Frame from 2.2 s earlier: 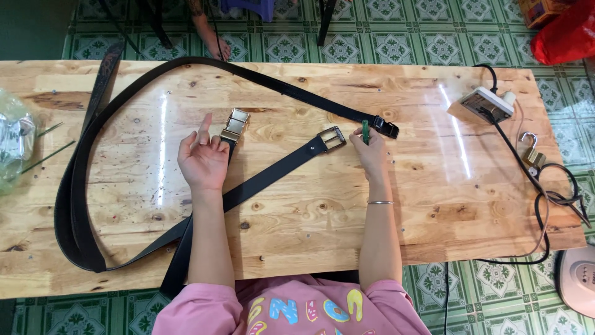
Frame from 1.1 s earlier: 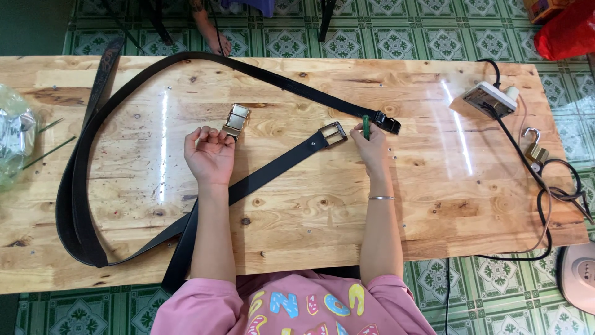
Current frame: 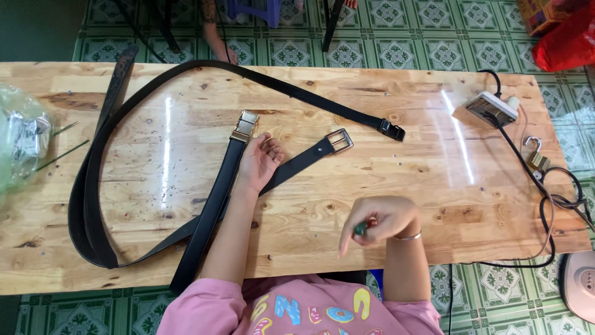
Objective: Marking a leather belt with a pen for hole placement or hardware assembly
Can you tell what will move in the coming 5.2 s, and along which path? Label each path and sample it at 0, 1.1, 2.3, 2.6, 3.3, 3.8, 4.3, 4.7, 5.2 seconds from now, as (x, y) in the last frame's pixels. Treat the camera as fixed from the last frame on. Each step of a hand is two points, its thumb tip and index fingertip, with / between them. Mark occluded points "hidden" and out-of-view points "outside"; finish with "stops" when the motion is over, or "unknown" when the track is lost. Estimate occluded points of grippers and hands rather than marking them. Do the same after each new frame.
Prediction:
green-handled screwdriver: (362, 228) (380, 145) (374, 137) (377, 139) (371, 140) (373, 139) (368, 143) (369, 149) (362, 155)
left hand: (263, 136)/(269, 136) (333, 183)/(335, 156) (327, 173)/(325, 152) (328, 173)/(325, 150) (329, 172)/(329, 150) (330, 169)/(329, 148) stops
right hand: (357, 244)/(343, 254) (393, 133)/(375, 142) (376, 133)/(361, 131) (372, 132)/(365, 133) (364, 135)/(361, 138) (365, 135)/(361, 139) (357, 138)/(353, 134) (360, 148)/(362, 139) (352, 155)/(355, 149)

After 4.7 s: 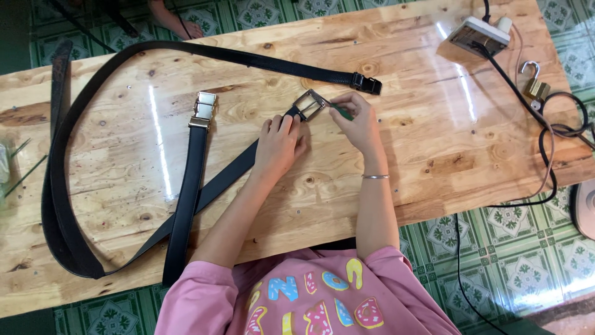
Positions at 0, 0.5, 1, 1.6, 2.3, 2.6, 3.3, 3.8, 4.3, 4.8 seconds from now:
green-handled screwdriver: (339, 110) (334, 118) (340, 110) (352, 87) (348, 87) (333, 112) stops
left hand: (303, 137)/(296, 118) (301, 135)/(296, 117) (299, 136)/(295, 117) (299, 136)/(297, 115) (295, 135)/(286, 111) (294, 129)/(278, 120) (295, 126)/(281, 118) (294, 125)/(281, 118) (294, 126)/(281, 118) (297, 129)/(298, 115)
right hand: (329, 110)/(331, 100) (322, 120)/(325, 113) (332, 109)/(332, 101) (353, 93)/(352, 82) (349, 92)/(354, 81) (322, 110)/(323, 107) (328, 113)/(330, 109) stops

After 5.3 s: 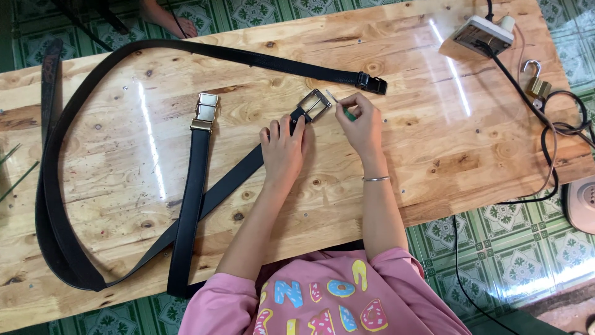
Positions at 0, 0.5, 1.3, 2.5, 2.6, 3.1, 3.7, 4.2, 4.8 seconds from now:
green-handled screwdriver: (346, 112) (340, 117) (353, 109) (374, 94) (376, 96) (348, 109) (316, 118) (304, 135) (298, 132)
long black leather belt strap: (92, 80) (92, 80) (92, 80) (83, 91) (83, 92) (82, 87) (82, 77) (76, 82) (75, 86)
black clamp belt buckle: (374, 84) (374, 84) (374, 84) (373, 85) (372, 86) (336, 91) (283, 114) (279, 117) (274, 115)
left hand: (304, 130)/(301, 119) (305, 132)/(301, 119) (303, 135)/(301, 119) (241, 122)/(228, 100) (270, 116)/(263, 97) (306, 120)/(313, 104) (271, 103)/(279, 93) (261, 102)/(272, 93) (256, 103)/(265, 88)
right hand: (338, 109)/(339, 107) (328, 114)/(330, 112) (344, 105)/(347, 103) (356, 99)/(372, 85) (361, 95)/(369, 92) (332, 102)/(338, 102) (317, 120)/(316, 111) (296, 135)/(291, 131) (294, 135)/(290, 127)

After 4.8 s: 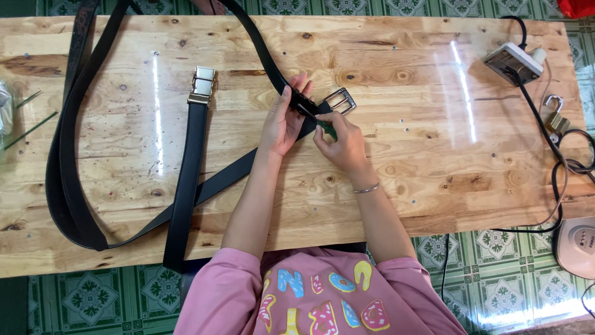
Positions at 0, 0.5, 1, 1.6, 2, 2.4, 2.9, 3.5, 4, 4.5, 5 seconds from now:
green-handled screwdriver: (324, 125) (325, 124) (326, 128) (336, 133) (343, 134) (347, 135) (342, 135) (345, 134) (356, 132) (377, 122) (381, 122)
black clamp belt buckle: (303, 104) (300, 100) (301, 102) (313, 102) (317, 107) (319, 109) (312, 105) (321, 111) (321, 112) (316, 114) (302, 119)
left hand: (287, 89)/(297, 77) (288, 88)/(294, 74) (286, 89)/(302, 79) (317, 109)/(315, 85) (320, 111)/(323, 91) (324, 115)/(328, 93) (320, 112)/(321, 91) (324, 114)/(329, 95) (322, 115)/(331, 98) (319, 107)/(325, 102) (293, 96)/(314, 101)
right hand: (319, 127)/(317, 119) (315, 121)/(312, 110) (313, 123)/(315, 119) (323, 122)/(324, 120) (333, 120)/(335, 118) (336, 121)/(340, 117) (330, 124)/(332, 121) (336, 122)/(339, 121) (349, 120)/(353, 118) (378, 112)/(383, 107) (372, 112)/(374, 108)

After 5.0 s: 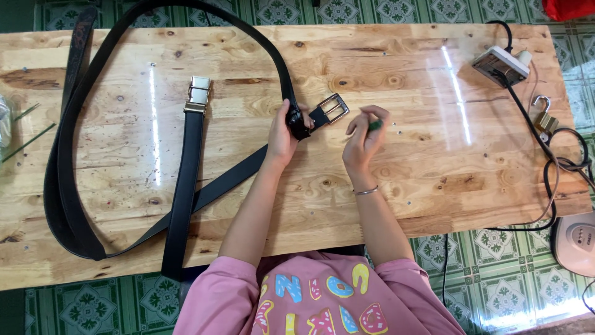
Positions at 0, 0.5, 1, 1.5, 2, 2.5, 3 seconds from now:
green-handled screwdriver: (374, 125) (325, 125) (325, 126) (354, 116) (402, 107) (353, 111) (346, 111)
black clamp belt buckle: (297, 124) (304, 119) (305, 122) (333, 110) (383, 99) stops
left hand: (288, 102)/(308, 106) (294, 103)/(313, 96) (291, 100)/(310, 94) (289, 99)/(296, 96) (325, 125)/(321, 99) (325, 128)/(302, 112) (321, 128)/(300, 119)
right hand: (365, 115)/(366, 111) (312, 123)/(315, 114) (313, 128)/(318, 124) (342, 115)/(346, 113) (393, 105)/(405, 98) (346, 106)/(344, 103) (340, 107)/(340, 104)

